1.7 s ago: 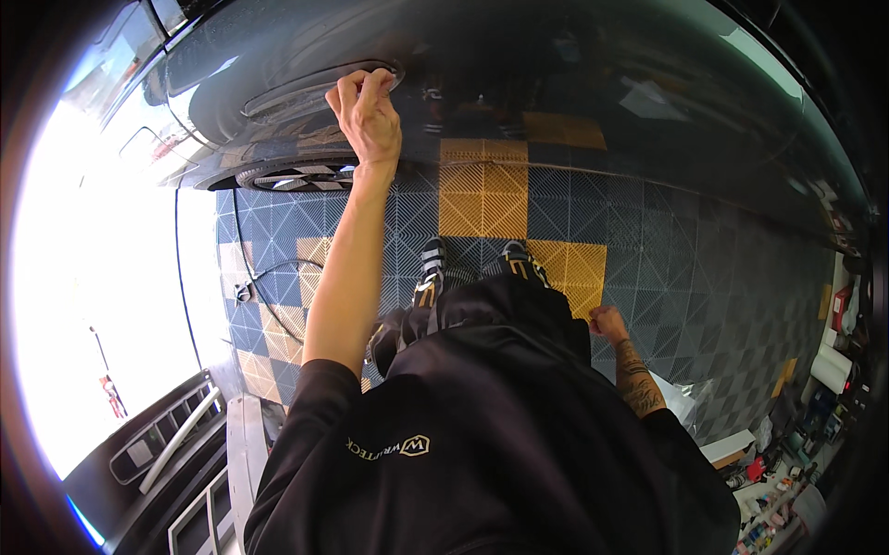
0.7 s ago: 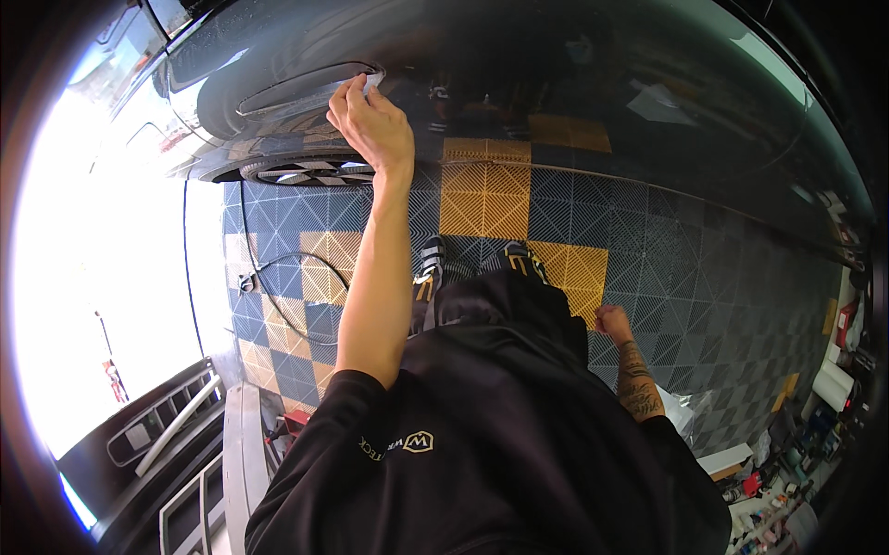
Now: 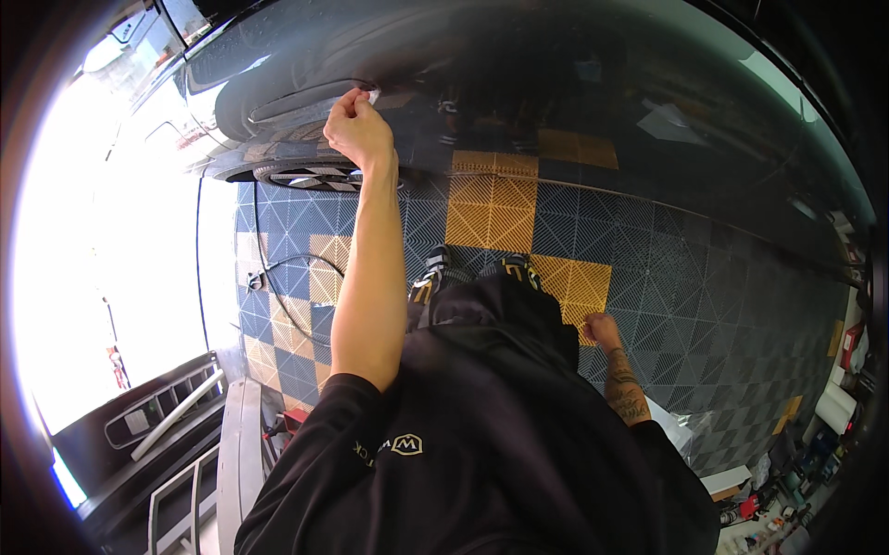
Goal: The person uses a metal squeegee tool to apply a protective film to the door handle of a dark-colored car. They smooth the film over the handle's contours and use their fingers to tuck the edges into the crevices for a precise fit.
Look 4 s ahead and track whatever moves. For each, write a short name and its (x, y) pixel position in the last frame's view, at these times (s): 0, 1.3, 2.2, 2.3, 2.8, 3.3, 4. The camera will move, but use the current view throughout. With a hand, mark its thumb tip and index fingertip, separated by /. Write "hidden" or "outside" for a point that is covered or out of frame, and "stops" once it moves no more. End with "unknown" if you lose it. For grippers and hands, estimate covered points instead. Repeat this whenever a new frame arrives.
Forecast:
left hand: (360, 98)/(362, 93) (367, 93)/(331, 94) (372, 86)/(337, 76) (368, 91)/(329, 82) (361, 84)/(362, 90) (362, 91)/(360, 96) (363, 90)/(364, 100)
right hand: (585, 320)/(586, 327) (591, 305)/(591, 316) (591, 328)/(594, 333) (588, 327)/(588, 333) (586, 313)/(585, 324) (484, 228)/(482, 218) (375, 96)/(376, 120)

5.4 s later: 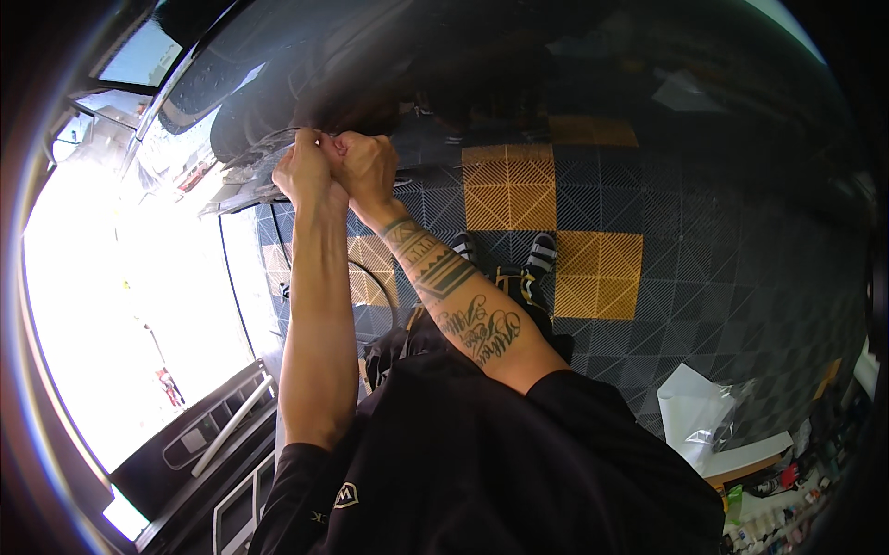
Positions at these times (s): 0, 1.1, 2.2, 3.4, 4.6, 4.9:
left hand: (311, 130)/(321, 132) (301, 132)/(305, 133) (330, 141)/(321, 137) (302, 133)/(311, 141) (307, 139)/(319, 133) (311, 139)/(319, 133)
right hand: (323, 136)/(335, 152) (320, 136)/(330, 156) (349, 147)/(353, 143) (331, 143)/(331, 139) (343, 134)/(351, 131) (343, 120)/(355, 116)

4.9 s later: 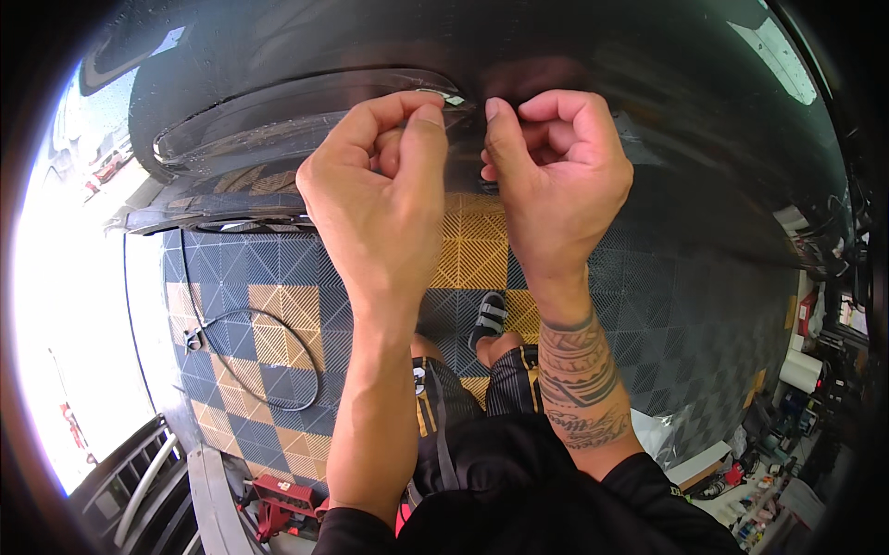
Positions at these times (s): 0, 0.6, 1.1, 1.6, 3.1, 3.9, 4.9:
slim metal blade tool: hidden hidden hidden hidden (131, 117) (136, 136) (134, 141)
clear protective film strip: (306, 115) (310, 115) hidden hidden (200, 194) stops
left hand: (421, 111)/(427, 108) (441, 131)/(442, 125) (300, 356)/(300, 344) (377, 473)/(371, 471) (230, 204)/(175, 174) (229, 207)/(166, 172) (234, 212)/(169, 173)
right hand: (490, 105)/(519, 109) (478, 112)/(522, 110) (480, 126)/(502, 120) (497, 363)/(489, 359) (101, 109)/(108, 94) (108, 116)/(102, 122) (106, 124)/(100, 127)

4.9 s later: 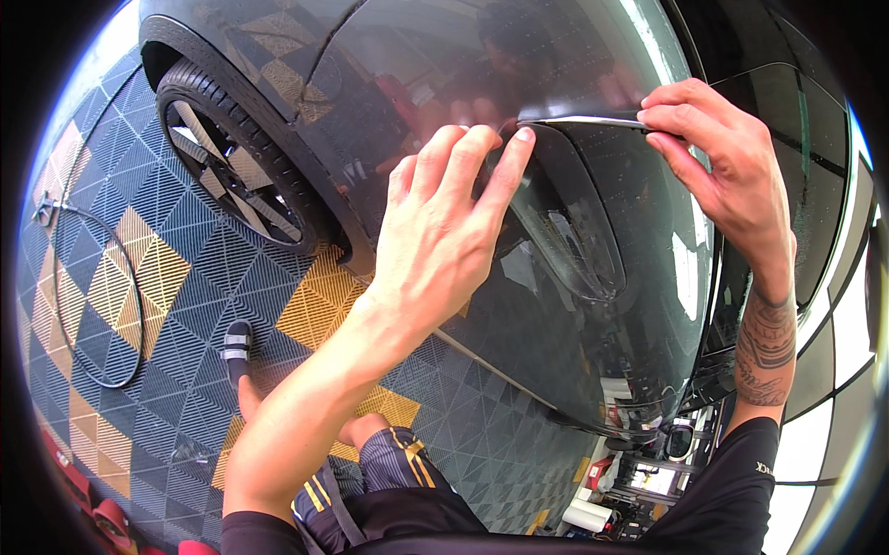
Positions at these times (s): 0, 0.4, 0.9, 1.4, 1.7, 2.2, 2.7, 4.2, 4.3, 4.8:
slim metal blade tool: (597, 121) (598, 113) (594, 112) (593, 113) (592, 111) (595, 111) (594, 118) (601, 136) (600, 139) (605, 152)
left hand: (462, 212)/(525, 139) (475, 203)/(508, 137) (474, 206)/(512, 139) (474, 206)/(507, 137) (476, 205)/(505, 138) (478, 207)/(504, 138) (474, 207)/(507, 139) (453, 201)/(536, 135) stops
right hand: (658, 134)/(655, 119) (666, 131)/(654, 112) (662, 125)/(649, 106) (658, 124)/(645, 104) (658, 122)/(644, 103) (660, 121)/(648, 105) (659, 135)/(651, 120) (664, 168)/(667, 161) (661, 173)/(665, 168) (658, 194)/(661, 186)

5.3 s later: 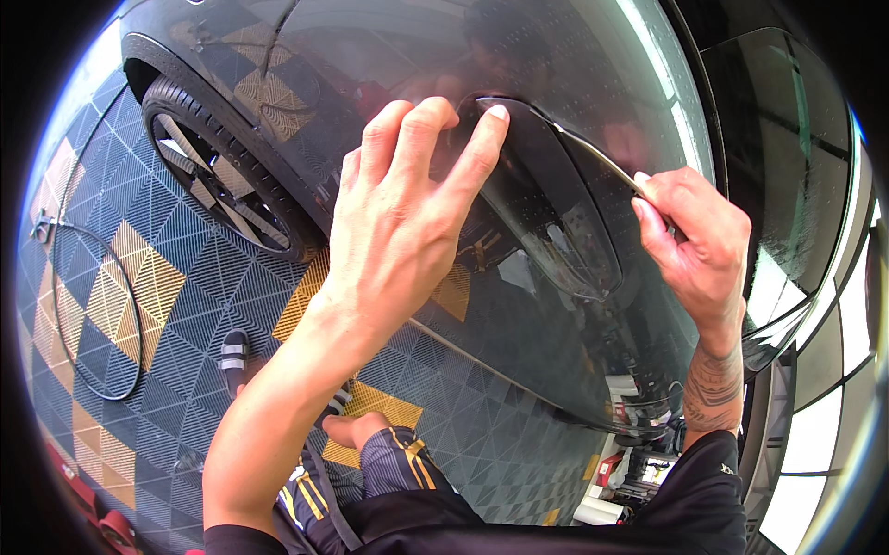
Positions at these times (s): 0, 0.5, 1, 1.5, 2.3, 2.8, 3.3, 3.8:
slim metal blade tool: (594, 153) (578, 179) (585, 189) (590, 207) (596, 232) (600, 246) (598, 248) (604, 263)
left hand: (425, 190)/(496, 119) (424, 199)/(494, 122) (415, 197)/(498, 119) (404, 187)/(498, 114) (397, 180)/(495, 112) (397, 180)/(488, 111) (400, 186)/(487, 108) (408, 174)/(494, 106)
right hand: (642, 203)/(645, 186) (600, 238)/(611, 210) (607, 243)/(616, 220) unknown

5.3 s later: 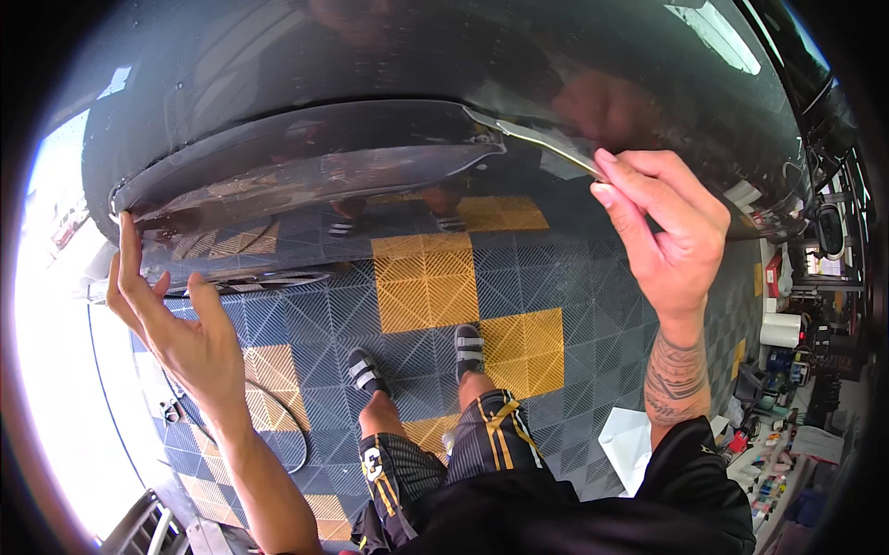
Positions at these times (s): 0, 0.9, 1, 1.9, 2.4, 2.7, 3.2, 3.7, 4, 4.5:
slim metal blade tool: (550, 144) (568, 150) (584, 149) (622, 145) (632, 161) (634, 164) (636, 166) (610, 184) (592, 304) (580, 394)
left hand: (188, 277)/(131, 216) (475, 45)/outside (484, 39)/outside (601, 46)/(697, 16) (607, 47)/(713, 19) (613, 53)/(725, 24) (608, 60)/(734, 32) (588, 105)/(714, 44) (494, 145)/(589, 25) (252, 235)/(244, 196)
right hand: (596, 184)/(600, 158) (594, 197)/(603, 181) (605, 195)/(613, 179) (636, 201)/(644, 188) (638, 212)/(646, 198) (640, 217)/(648, 205) (639, 221)/(648, 207) (620, 234)/(629, 221) (599, 318)/(605, 303) (592, 401)/(593, 388)

